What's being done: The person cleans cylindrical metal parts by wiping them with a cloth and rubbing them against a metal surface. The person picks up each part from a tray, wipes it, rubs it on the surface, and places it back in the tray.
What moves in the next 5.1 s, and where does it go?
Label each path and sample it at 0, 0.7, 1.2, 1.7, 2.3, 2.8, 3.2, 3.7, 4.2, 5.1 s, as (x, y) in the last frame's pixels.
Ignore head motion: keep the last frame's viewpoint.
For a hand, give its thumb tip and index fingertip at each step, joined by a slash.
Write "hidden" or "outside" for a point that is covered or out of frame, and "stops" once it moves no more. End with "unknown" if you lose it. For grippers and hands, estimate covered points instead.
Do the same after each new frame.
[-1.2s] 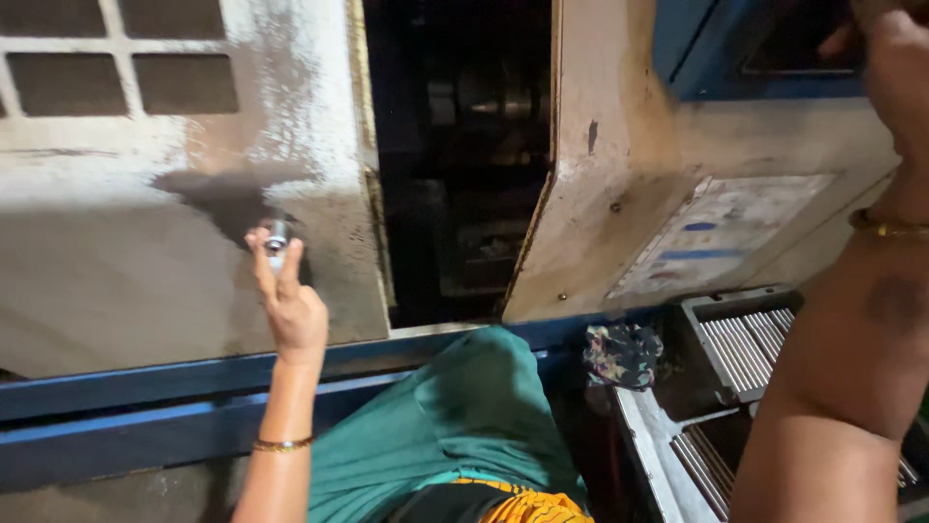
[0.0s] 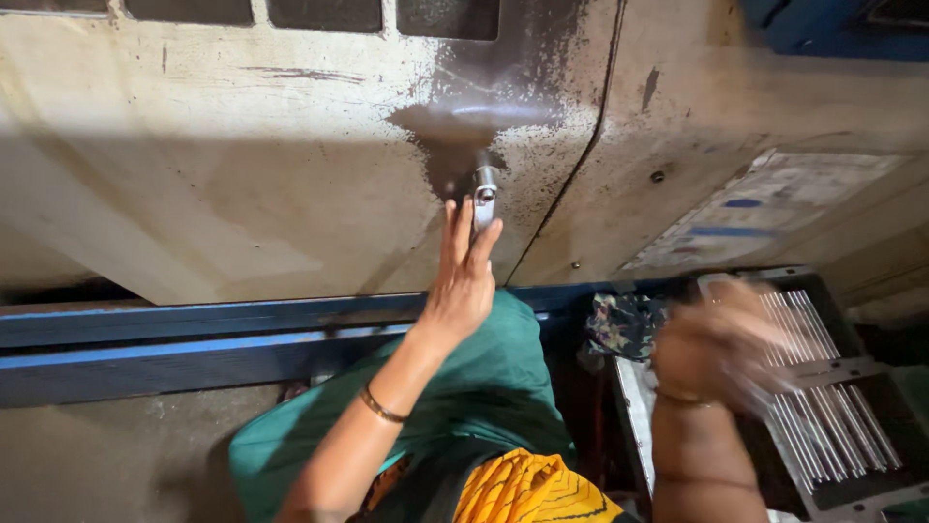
worn beige sliding machine door with handle: (290, 160) (333, 177) stops
cylindrical steel rod: (748, 378) (519, 326) (526, 333) (531, 335) (629, 318) (675, 331) (677, 330) (638, 339) (672, 346) (626, 302)
dark patterned cloth: (626, 324) (626, 324) (626, 324) (626, 324) (626, 324) (622, 293) (649, 289) (663, 286) (639, 282) (656, 288)
left hand: (482, 264)/(495, 223) (521, 334)/(513, 310) (530, 331)/(517, 329) (532, 323)/(518, 325) (627, 309)/(631, 305) (634, 338)/(651, 326) (625, 299)/(636, 277) (629, 296)/(647, 270) (623, 323)/(647, 324) (610, 269)/(607, 296)
right hand: (665, 265)/(650, 237) (510, 331)/(501, 317) (508, 334)/(501, 323) (513, 336)/(507, 321) (620, 329)/(620, 318) (669, 337)/(666, 328) (672, 335)/(669, 330) (631, 351)/(637, 341) (653, 348)/(657, 351) (628, 312)/(629, 304)

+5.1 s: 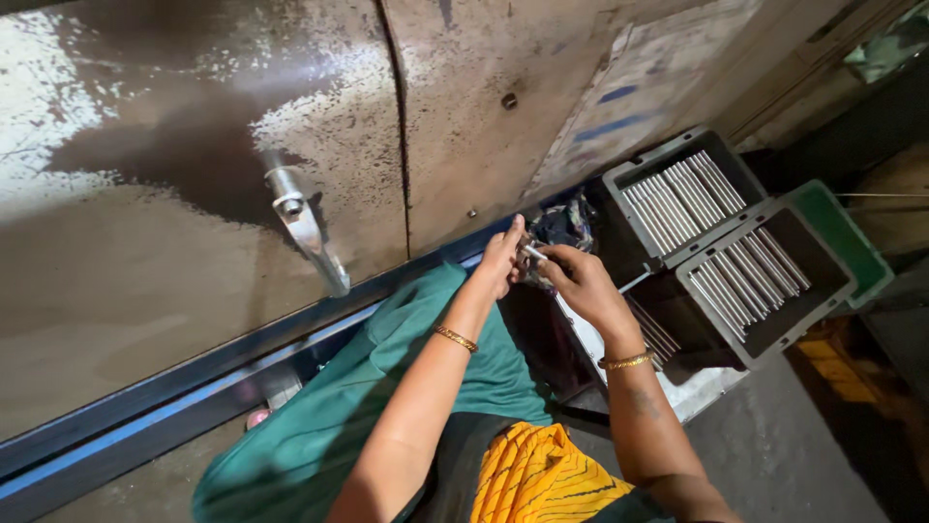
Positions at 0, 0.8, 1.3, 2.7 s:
right hand: (541, 265)/(541, 254) (534, 266)/(531, 272) (534, 264)/(532, 277) (537, 270)/(544, 257)

